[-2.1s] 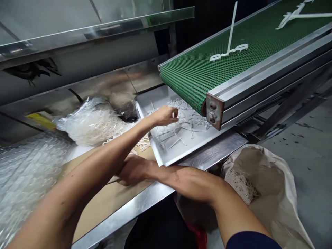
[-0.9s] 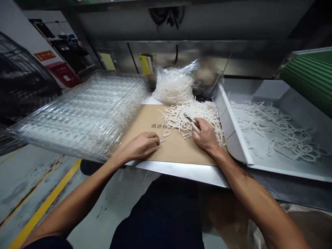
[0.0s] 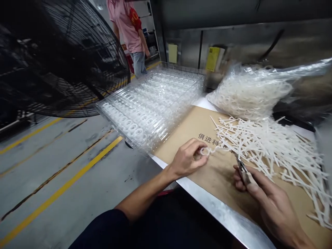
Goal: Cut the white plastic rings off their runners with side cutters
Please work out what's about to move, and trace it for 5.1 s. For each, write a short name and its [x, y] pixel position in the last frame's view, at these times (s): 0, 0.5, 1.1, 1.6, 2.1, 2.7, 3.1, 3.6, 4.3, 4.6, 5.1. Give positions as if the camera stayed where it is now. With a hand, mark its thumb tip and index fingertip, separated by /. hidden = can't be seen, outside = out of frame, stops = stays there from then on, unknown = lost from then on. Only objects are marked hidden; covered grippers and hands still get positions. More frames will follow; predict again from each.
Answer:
side cutters with beige handles: [244, 173] [237, 180] [228, 177] [227, 177] [227, 177] [228, 178] [229, 178] [229, 178] [228, 178] [227, 174] [228, 175]
white plastic ring: [205, 151] [203, 153] [208, 159] [209, 161] [211, 162] stops
white plastic runner: [216, 149] [215, 150] [223, 154] [226, 158] [227, 159] [229, 159] [229, 159] [230, 160] [232, 161] hidden hidden
white plastic ring: [224, 145] [225, 147] [233, 152] [236, 155] [237, 157] [239, 159] [239, 158] [240, 159] [242, 161] hidden hidden
left hand: [206, 156]/[209, 150] [207, 159]/[205, 149] [210, 165]/[210, 154] [213, 167]/[213, 156] [214, 169]/[215, 157] [214, 167]/[213, 158] [215, 168]/[214, 158] [216, 170]/[214, 158] [218, 170]/[215, 159] [218, 171]/[214, 158] [218, 173]/[213, 159]
right hand: [246, 182]/[237, 168] [246, 191]/[228, 177] [233, 185]/[224, 188] [230, 185]/[221, 184] [230, 185]/[224, 188] [231, 184]/[225, 189] [232, 183]/[224, 188] [233, 184]/[225, 188] [231, 183]/[224, 192] [230, 180]/[225, 192] [232, 180]/[229, 194]

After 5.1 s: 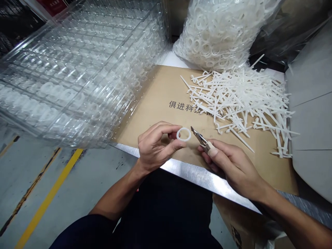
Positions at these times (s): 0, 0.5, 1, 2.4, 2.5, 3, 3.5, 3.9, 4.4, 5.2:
side cutters with beige handles: [203, 141] [203, 141] [203, 140] [192, 168] [197, 163] [224, 124] [227, 124] [226, 124] [230, 124] [231, 125]
white plastic runner: hidden hidden hidden hidden hidden [225, 99] [234, 101] [235, 101] [240, 102] [245, 104]
white plastic ring: hidden hidden hidden hidden hidden [209, 99] [213, 103] [213, 104] [218, 105] [218, 106]
left hand: [190, 144]/[183, 130] [190, 142]/[184, 131] [187, 140]/[182, 129] [237, 103]/[217, 112] [221, 100]/[210, 102] [212, 102]/[217, 92] [216, 109]/[224, 101] [217, 109]/[222, 101] [221, 116]/[225, 97] [220, 115]/[224, 101]
right hand: [206, 147]/[206, 160] [206, 148]/[199, 154] [207, 147]/[203, 157] [195, 181]/[194, 168] [199, 176]/[198, 164] [230, 132]/[218, 134] [232, 131]/[217, 131] [232, 131]/[219, 136] [235, 131]/[220, 136] [237, 131]/[224, 141]

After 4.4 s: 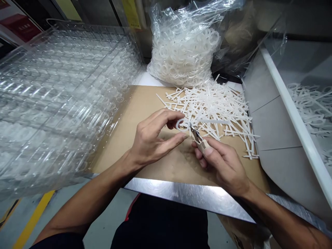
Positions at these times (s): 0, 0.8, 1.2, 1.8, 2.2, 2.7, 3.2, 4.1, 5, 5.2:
side cutters with beige handles: [199, 139] [199, 140] [199, 140] [200, 136] [197, 138] [197, 140] [200, 138] [219, 131] [217, 126] [216, 126]
white plastic ring: [183, 125] [183, 126] [183, 127] [184, 127] [183, 128] [184, 129] [189, 136] [201, 150] [188, 127] [187, 126]
left hand: [187, 135]/[187, 118] [186, 134]/[186, 122] [186, 134]/[186, 123] [189, 135]/[184, 124] [189, 140]/[182, 125] [190, 142]/[185, 126] [195, 149]/[187, 135] [202, 158]/[199, 143] [186, 123]/[190, 119] [187, 124]/[191, 119]
right hand: [202, 146]/[193, 150] [203, 146]/[197, 155] [203, 146]/[195, 153] [202, 142]/[199, 157] [199, 143]/[201, 157] [198, 143]/[201, 157] [204, 142]/[195, 149] [205, 146]/[201, 140] [207, 139]/[201, 133] [207, 140]/[200, 134]

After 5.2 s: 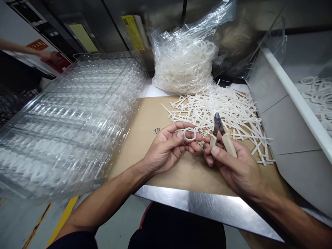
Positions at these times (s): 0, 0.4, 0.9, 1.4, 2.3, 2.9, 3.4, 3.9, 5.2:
side cutters with beige handles: [219, 132] [217, 132] [216, 132] [215, 132] [212, 139] [202, 146] [198, 158] [208, 144] [202, 147]
white plastic ring: [189, 134] [188, 135] [187, 134] [186, 136] [173, 89] hidden hidden hidden hidden
white plastic ring: hidden hidden hidden hidden hidden hidden hidden [176, 96] [182, 133]
white plastic runner: hidden hidden hidden hidden hidden hidden hidden [202, 92] [197, 128]
left hand: [188, 132]/[193, 127] [186, 131]/[192, 129] [185, 131]/[191, 129] [184, 133]/[190, 130] [179, 80]/[173, 79] outside unknown
right hand: [211, 146]/[205, 141] [211, 147]/[204, 140] [209, 147]/[207, 148] [208, 146]/[204, 142] [203, 147]/[197, 143] [201, 157]/[199, 150] [201, 168]/[193, 154] [207, 154]/[204, 152] [205, 155]/[196, 151]

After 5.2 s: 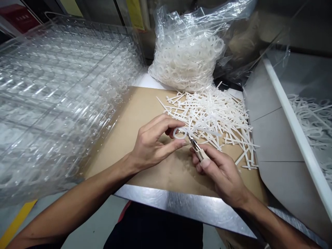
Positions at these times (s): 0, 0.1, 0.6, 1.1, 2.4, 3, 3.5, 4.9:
side cutters with beige handles: [197, 149] [197, 149] [198, 148] [198, 148] [220, 143] [222, 141] stops
white plastic ring: [179, 133] [180, 133] [181, 135] [181, 136] [193, 154] [196, 158] [199, 156] [199, 157]
white plastic runner: [197, 129] [198, 130] [199, 132] [200, 136] hidden hidden hidden hidden
left hand: [188, 143]/[187, 127] [188, 143]/[188, 128] [188, 143]/[189, 130] [187, 143]/[189, 132] [204, 173]/[204, 150] [205, 175]/[207, 154] [203, 170]/[203, 152] [204, 172]/[204, 155]
right hand: [200, 158]/[189, 152] [200, 157]/[190, 153] [199, 157]/[193, 159] [199, 156]/[192, 158] [200, 158]/[201, 149] [198, 161]/[204, 153] [205, 155]/[204, 145] [207, 156]/[205, 146]

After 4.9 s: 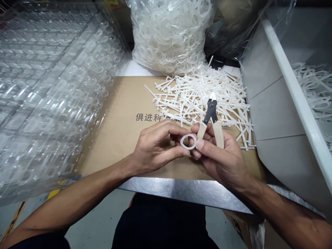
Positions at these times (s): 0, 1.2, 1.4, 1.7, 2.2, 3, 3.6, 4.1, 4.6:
right hand: [195, 139]/[193, 130] [191, 145]/[193, 128] [190, 147]/[192, 128] [192, 146]/[194, 128] [192, 145]/[193, 129] [194, 146]/[193, 128] [193, 147]/[193, 133] [203, 132]/[199, 123] [189, 142]/[194, 124]

